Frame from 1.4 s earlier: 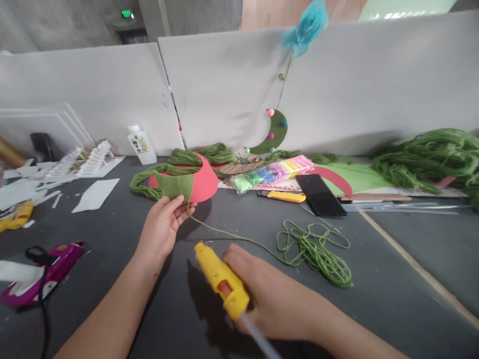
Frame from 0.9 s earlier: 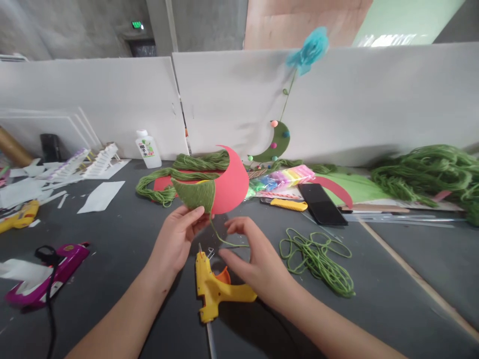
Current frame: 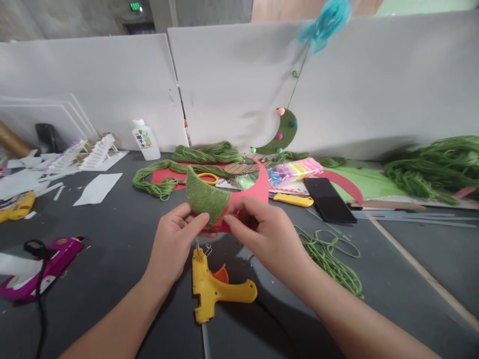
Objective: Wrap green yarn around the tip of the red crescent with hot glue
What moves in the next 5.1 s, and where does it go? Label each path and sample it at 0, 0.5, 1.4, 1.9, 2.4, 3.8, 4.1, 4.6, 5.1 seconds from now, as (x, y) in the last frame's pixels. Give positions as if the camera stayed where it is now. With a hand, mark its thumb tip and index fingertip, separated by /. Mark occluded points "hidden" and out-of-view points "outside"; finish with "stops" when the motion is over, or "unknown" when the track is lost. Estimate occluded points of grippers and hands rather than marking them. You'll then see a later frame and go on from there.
red paper crescent with yarn-wrapped tip: (228, 205) (229, 210) (224, 235) (224, 235) (236, 236) (238, 238) (238, 236) (239, 237) (234, 227)
left hand: (212, 213)/(215, 208) (213, 215)/(218, 207) (217, 235)/(224, 199) (216, 236)/(226, 199) (217, 224)/(222, 195) (214, 214)/(207, 213) (216, 215)/(207, 213) (217, 214)/(210, 215) (216, 211)/(207, 213)
right hand: (230, 218)/(229, 224) (235, 217)/(237, 222) (232, 226)/(230, 229) (233, 226)/(232, 229) (237, 215)/(240, 201) (235, 218)/(252, 224) (236, 218)/(250, 224) (236, 217)/(248, 224) (234, 212)/(239, 202)

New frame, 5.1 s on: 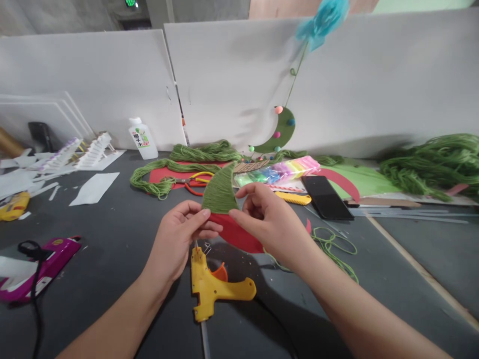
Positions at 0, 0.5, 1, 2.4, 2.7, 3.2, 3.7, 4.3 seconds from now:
red paper crescent with yarn-wrapped tip: (232, 225) (232, 224) (233, 232) (238, 241) (238, 248) (231, 250) (227, 250) (237, 237)
loose strand of green yarn: (332, 248) (332, 247) (333, 248) (332, 241) (333, 240) (334, 242) (333, 245) (341, 243)
left hand: (215, 209)/(205, 212) (214, 210)/(205, 212) (220, 217)/(220, 218) (221, 223)/(216, 222) (220, 224)/(218, 225) (216, 225)/(217, 227) (225, 229)/(223, 225) (213, 209)/(219, 212)
right hand: (232, 210)/(237, 200) (235, 210)/(236, 211) (234, 216)/(241, 224) (236, 217)/(235, 225) (239, 221)/(240, 226) (235, 222)/(240, 228) (229, 225)/(233, 235) (240, 212)/(246, 220)

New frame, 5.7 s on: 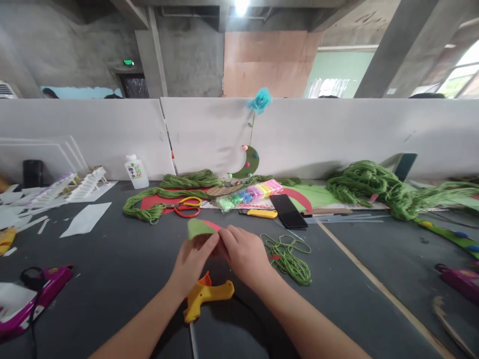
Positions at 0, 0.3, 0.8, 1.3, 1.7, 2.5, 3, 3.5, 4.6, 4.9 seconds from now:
red paper crescent with yarn-wrapped tip: (210, 228) (218, 222) (190, 209) (217, 248) (217, 252) (225, 252) (198, 213) stops
yellow hot glue gun: (204, 295) (204, 295) (204, 295) (204, 295) (204, 295) (204, 295) (190, 292) (193, 297) (227, 227) (226, 228)
loose strand of green yarn: (289, 259) (288, 258) (282, 244) (269, 232) (262, 231) (267, 230) (255, 234) stops
left hand: (216, 234)/(218, 246) (210, 248)/(216, 245) (181, 216)/(184, 225) (201, 234)/(203, 249) (204, 235)/(203, 250) (212, 240)/(213, 244) (188, 215)/(188, 221) (187, 215)/(187, 219) (190, 217)/(189, 221) (191, 217)/(191, 221)
right hand: (220, 239)/(220, 245) (216, 246)/(211, 245) (227, 234)/(223, 234) (212, 233)/(209, 233) (212, 234)/(212, 236) (221, 216)/(221, 220) (206, 294)/(199, 287) (212, 297)/(199, 289) (209, 230)/(211, 241) (208, 230)/(211, 238)

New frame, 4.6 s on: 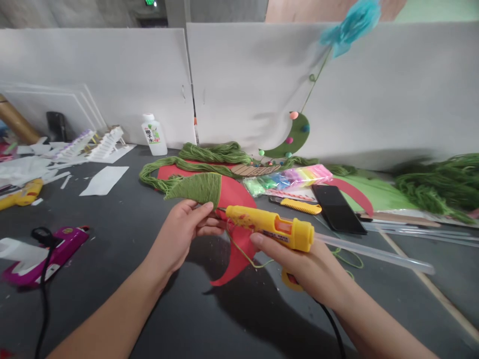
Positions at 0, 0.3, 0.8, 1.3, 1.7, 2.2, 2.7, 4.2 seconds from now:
red paper crescent with yarn-wrapped tip: (231, 195) (230, 197) (230, 196) (231, 197) (232, 197) (233, 199) (237, 217) (247, 237)
yellow hot glue gun: (271, 228) (270, 229) (269, 232) (269, 230) (270, 231) (270, 231) (294, 217) (292, 224)
left hand: (217, 203)/(216, 209) (219, 204)/(218, 210) (221, 204)/(223, 211) (221, 205)/(221, 211) (221, 205)/(222, 212) (222, 206)/(220, 211) (222, 205)/(212, 214) (224, 209)/(215, 222)
right hand: (250, 233)/(248, 246) (248, 232)/(249, 243) (246, 236)/(243, 239) (247, 235)/(242, 237) (248, 238)/(256, 255) (250, 237)/(247, 247) (270, 221)/(262, 224) (272, 232)/(270, 247)

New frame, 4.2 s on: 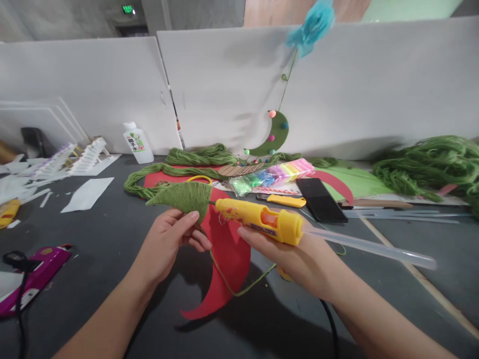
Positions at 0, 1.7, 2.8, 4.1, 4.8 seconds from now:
red paper crescent with yarn-wrapped tip: (226, 237) (229, 237) (189, 192) (225, 288) (229, 287)
yellow hot glue gun: (263, 219) hidden (183, 325) (172, 316) (172, 316)
loose strand of green yarn: (262, 277) (262, 277) (262, 277) (277, 272) (292, 275)
left hand: (202, 212)/(194, 225) (205, 216)/(195, 231) (173, 194)/(170, 201) (214, 236)/(220, 244) (215, 241)/(222, 248)

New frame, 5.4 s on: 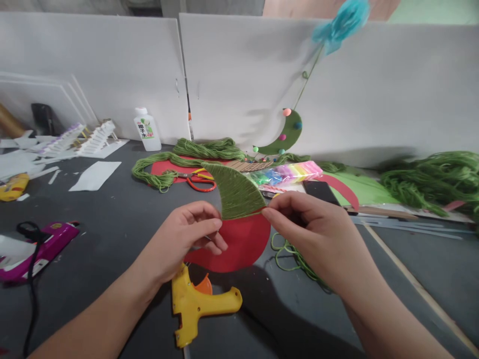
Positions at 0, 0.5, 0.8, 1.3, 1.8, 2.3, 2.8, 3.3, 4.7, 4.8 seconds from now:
red paper crescent with yarn-wrapped tip: (239, 231) (237, 234) (231, 260) (219, 266) (218, 274) (228, 277) (223, 266) (217, 276) (232, 264) (235, 267)
loose strand of green yarn: (296, 259) (294, 259) (285, 257) (281, 266) (280, 265) (282, 265) (268, 268) (268, 268) (338, 253) (340, 257)
left hand: (224, 221)/(220, 224) (220, 219)/(220, 221) (222, 220)/(227, 223) (228, 226)/(235, 223) (231, 233)/(241, 226) (234, 257)/(245, 233) (236, 245)/(241, 236) (235, 242)/(235, 241) (233, 224)/(236, 225) (237, 226)/(239, 227)
right hand: (267, 209)/(270, 219) (265, 210)/(271, 222) (255, 218)/(262, 231) (248, 237)/(256, 243) (251, 232)/(255, 241) (254, 235)/(259, 247) (254, 239)/(261, 253) (247, 237)/(251, 251) (252, 218)/(248, 219) (254, 222)/(250, 220)

